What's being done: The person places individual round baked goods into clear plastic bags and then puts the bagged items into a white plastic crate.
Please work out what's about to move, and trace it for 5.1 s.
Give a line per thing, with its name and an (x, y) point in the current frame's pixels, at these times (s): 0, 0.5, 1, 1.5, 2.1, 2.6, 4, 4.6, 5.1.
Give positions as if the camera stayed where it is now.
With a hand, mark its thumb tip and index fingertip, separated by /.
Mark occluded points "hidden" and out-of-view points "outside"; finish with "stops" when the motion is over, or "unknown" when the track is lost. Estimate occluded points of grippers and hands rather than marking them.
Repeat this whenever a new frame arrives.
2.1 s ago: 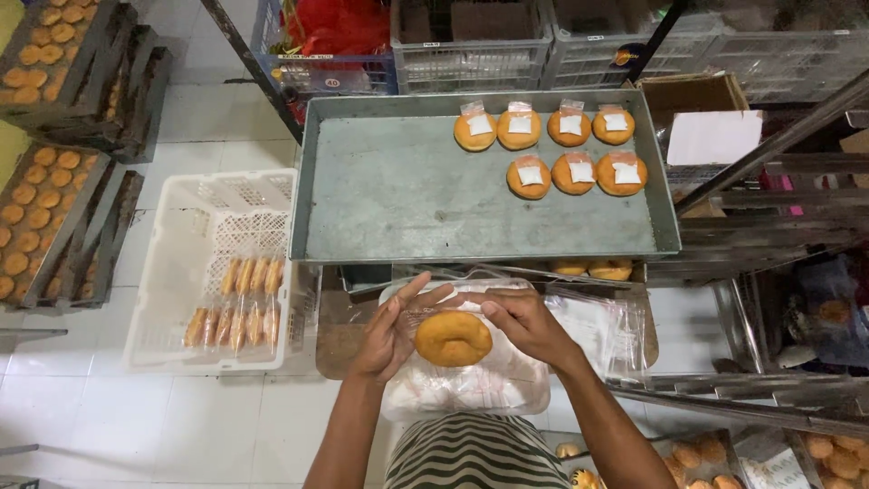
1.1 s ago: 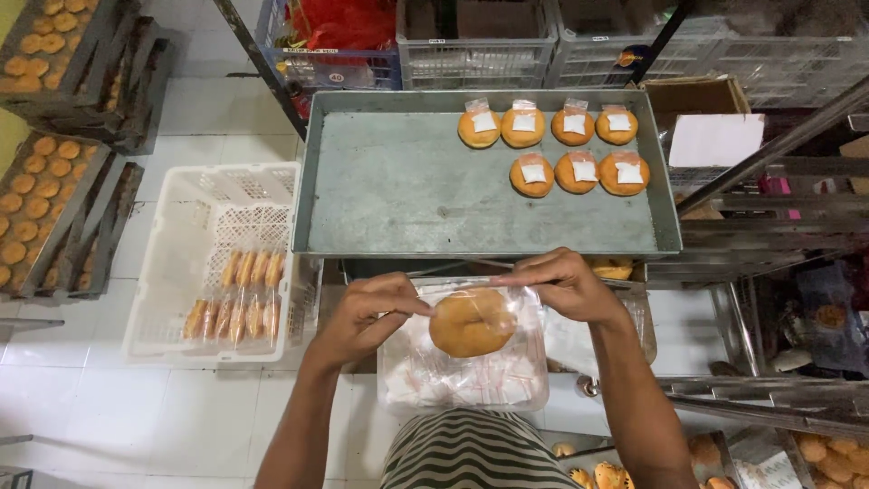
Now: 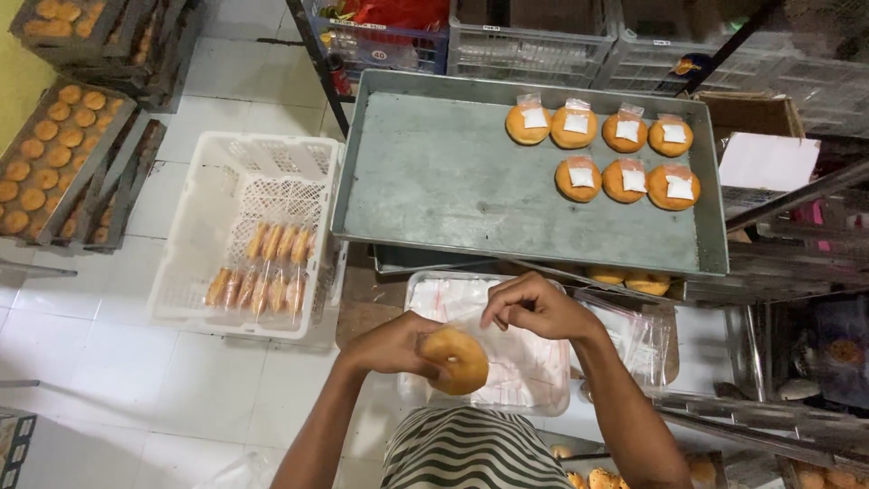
donut in clear bag: (455, 360) (373, 316) (222, 225) (239, 234) (237, 225) (249, 216) stops
clear plastic bag: hidden hidden hidden hidden hidden (477, 317) (519, 312) (520, 306) (495, 310)
left hand: (444, 383)/(465, 355) (377, 330)/(386, 317) (226, 240)/(224, 231) (241, 253)/(228, 240) (262, 246)/(244, 232) (441, 300)/(431, 284) (511, 284)/(511, 290) (493, 293)/(503, 299) (475, 276)/(473, 306)
right hand: (507, 320)/(489, 328) (473, 311)/(467, 306) (500, 341)/(493, 342) (545, 383)/(537, 383) (528, 359)/(520, 361) (545, 353)/(539, 372) (543, 319)/(538, 321) (558, 299)/(551, 305) (558, 306)/(589, 266)

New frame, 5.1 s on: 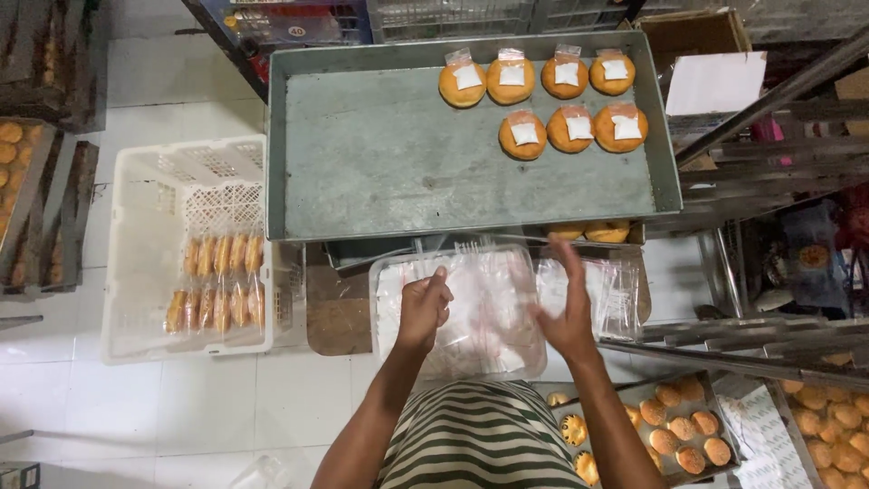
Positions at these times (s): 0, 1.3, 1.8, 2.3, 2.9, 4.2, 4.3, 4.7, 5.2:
donut with sugar sachet: (523, 136) (523, 136) (523, 136) (510, 138) (506, 158) (444, 316) (446, 313) (436, 308) (430, 303)
clear plastic bag: (468, 302) (469, 309) (446, 296) (440, 293) (440, 300) (441, 310) (442, 311) (437, 307) (432, 305)
left hand: (443, 270)/(446, 301) (456, 301)/(452, 311) (449, 319)/(432, 320) (437, 320)/(420, 326) (411, 310)/(416, 288) (423, 304)/(419, 287) (431, 307)/(429, 291) (452, 322)/(450, 293) (465, 330)/(462, 308)
right hand: (528, 293)/(553, 245) (509, 256)/(502, 249) (512, 108)/(520, 91) (513, 131)/(524, 117) (520, 158)/(516, 148) (456, 312)/(445, 317) (456, 310)/(440, 313) (460, 322)/(454, 327) (457, 315)/(445, 312)

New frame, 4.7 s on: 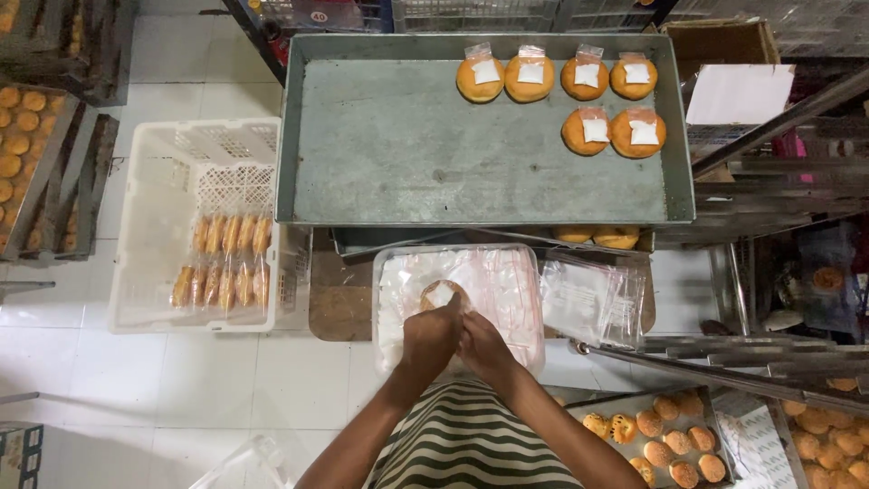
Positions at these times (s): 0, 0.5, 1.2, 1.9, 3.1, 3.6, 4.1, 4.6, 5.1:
donut with sugar sachet: (444, 302) (438, 297) (444, 285) (464, 295) (443, 304) (445, 314) (442, 334) (433, 332) (434, 324)
clear plastic bag: (444, 302) (439, 300) (447, 298) (458, 279) (448, 292) (450, 300) (444, 318) (434, 324) (436, 317)
left hand: (459, 318)/(458, 288) (471, 327)/(469, 304) (439, 277)/(451, 270) (375, 253)/(420, 233) (396, 273)/(429, 241) (406, 279)/(436, 249) (428, 303)/(452, 278) (387, 290)/(419, 263) (382, 286)/(415, 259)
right hand: (466, 318)/(459, 323) (463, 311)/(452, 308) (497, 312)/(479, 301) (473, 287)/(471, 279) (501, 251)/(493, 263) (469, 270)/(469, 257) (457, 271)/(460, 265) (526, 235)/(498, 240) (466, 284)/(449, 274)

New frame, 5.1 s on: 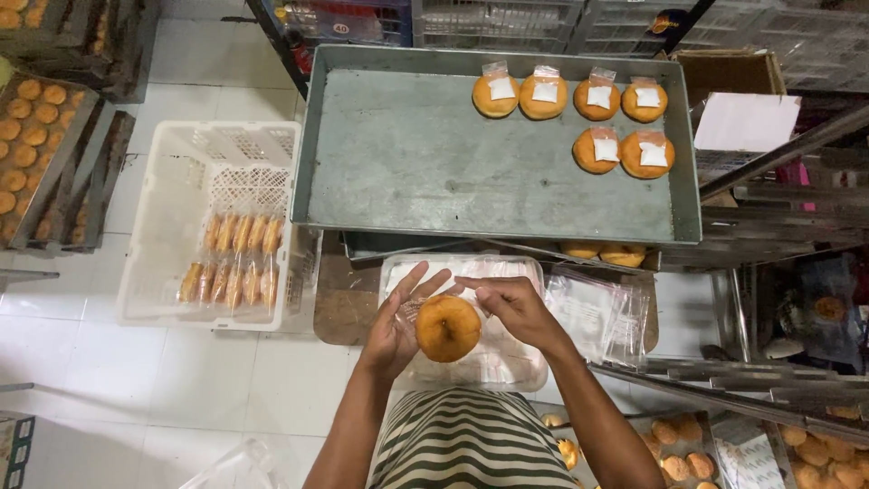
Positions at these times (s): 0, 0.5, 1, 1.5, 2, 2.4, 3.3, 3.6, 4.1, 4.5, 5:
donut with sugar sachet: (448, 327) (452, 328) (467, 330) (466, 327) (483, 321) (483, 295) (470, 255) (462, 258) (452, 269) (448, 272) (428, 323)
clear plastic bag: (447, 322) (452, 320) (467, 326) (466, 327) (483, 321) (484, 291) (474, 251) (460, 253) (449, 266) (445, 270) (428, 318)
left hand: (396, 289)/(428, 264) (394, 292)/(431, 273) (415, 323)/(434, 313) (407, 330)/(412, 335) (381, 332)/(391, 329) (477, 300)/(486, 268) (448, 257)/(450, 232) (433, 257)/(438, 237) (413, 269)/(429, 251) (404, 282)/(411, 291) (428, 329)/(437, 312)
right hand: (478, 291)/(460, 281) (487, 296)/(471, 282) (517, 305)/(499, 295) (517, 297)/(517, 311) (528, 310)/(546, 324) (518, 268)/(534, 286) (523, 229)/(523, 197) (483, 255)/(486, 236) (494, 249)/(496, 252) (494, 252)/(497, 258) (452, 294)/(451, 296)

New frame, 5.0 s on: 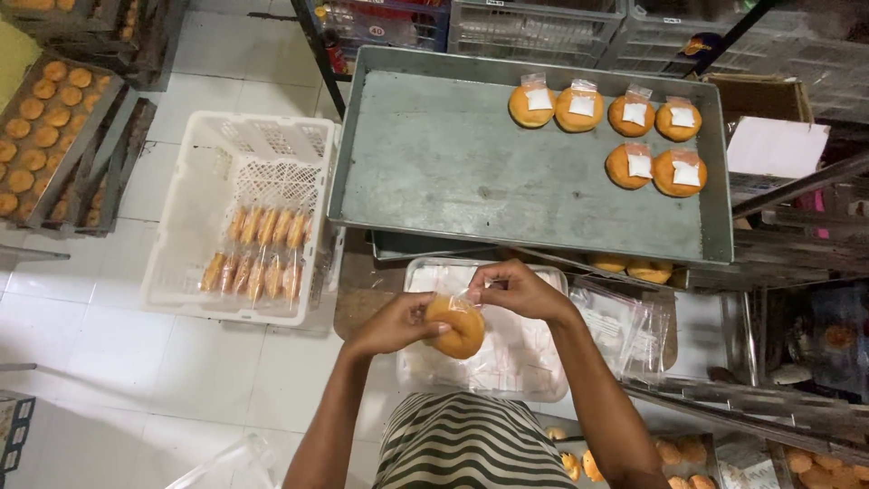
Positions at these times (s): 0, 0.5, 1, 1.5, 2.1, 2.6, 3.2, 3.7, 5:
donut with sugar sachet: (455, 326) (268, 248) (211, 221) (233, 225) (221, 222) stops
clear plastic bag: (455, 321) (265, 248) (211, 219) (233, 224) (221, 221) stops
left hand: (448, 331)/(456, 315) (261, 261)/(226, 222) (222, 233)/(221, 224) (253, 249)/(245, 234) (255, 249)/(242, 234) (406, 295)/(406, 294) (447, 294)/(440, 292) (451, 288)/(452, 278) (467, 273)/(465, 288)
right hand: (473, 297)/(471, 300) (490, 313)/(483, 314) (509, 339)/(498, 337) (509, 346)/(496, 344) (508, 342)/(496, 339) (522, 344)/(510, 341) (554, 344)/(539, 341) (574, 344)/(584, 323) (510, 304)/(499, 292)

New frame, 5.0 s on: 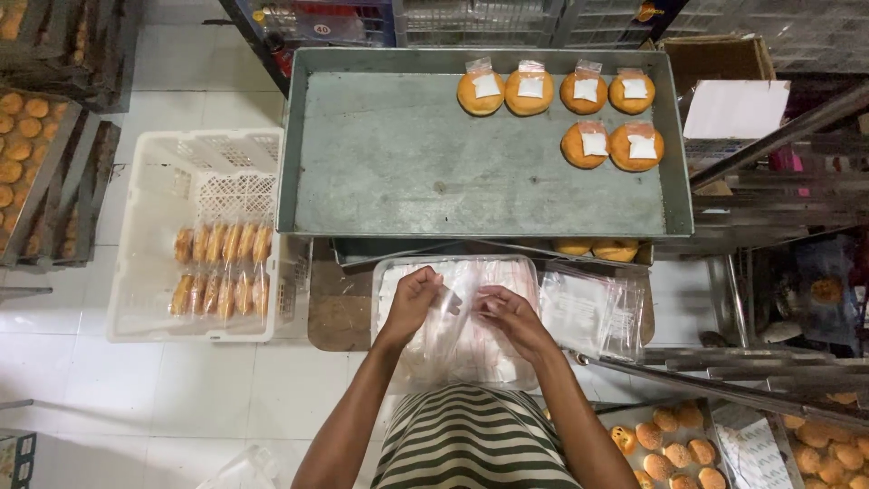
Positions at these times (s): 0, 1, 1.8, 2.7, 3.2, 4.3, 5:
donut with sugar sachet: (585, 144) (585, 144) (585, 144) (585, 144) (584, 145) (510, 280) (463, 320)
clear plastic bag: (456, 306) (475, 301) (494, 299) (471, 311) (458, 311) (454, 305) (452, 317)
left hand: (440, 277)/(440, 292) (430, 299)/(421, 305) (470, 307)/(481, 299) (455, 313)/(441, 323) (435, 315)/(425, 324) (438, 303)/(427, 289) (431, 301)/(432, 294)
right hand: (489, 303)/(479, 291) (536, 287)/(527, 280) (526, 286)/(514, 284) (597, 130)/(608, 117) (572, 141)/(590, 128) (517, 279)/(517, 253) (474, 315)/(458, 309)

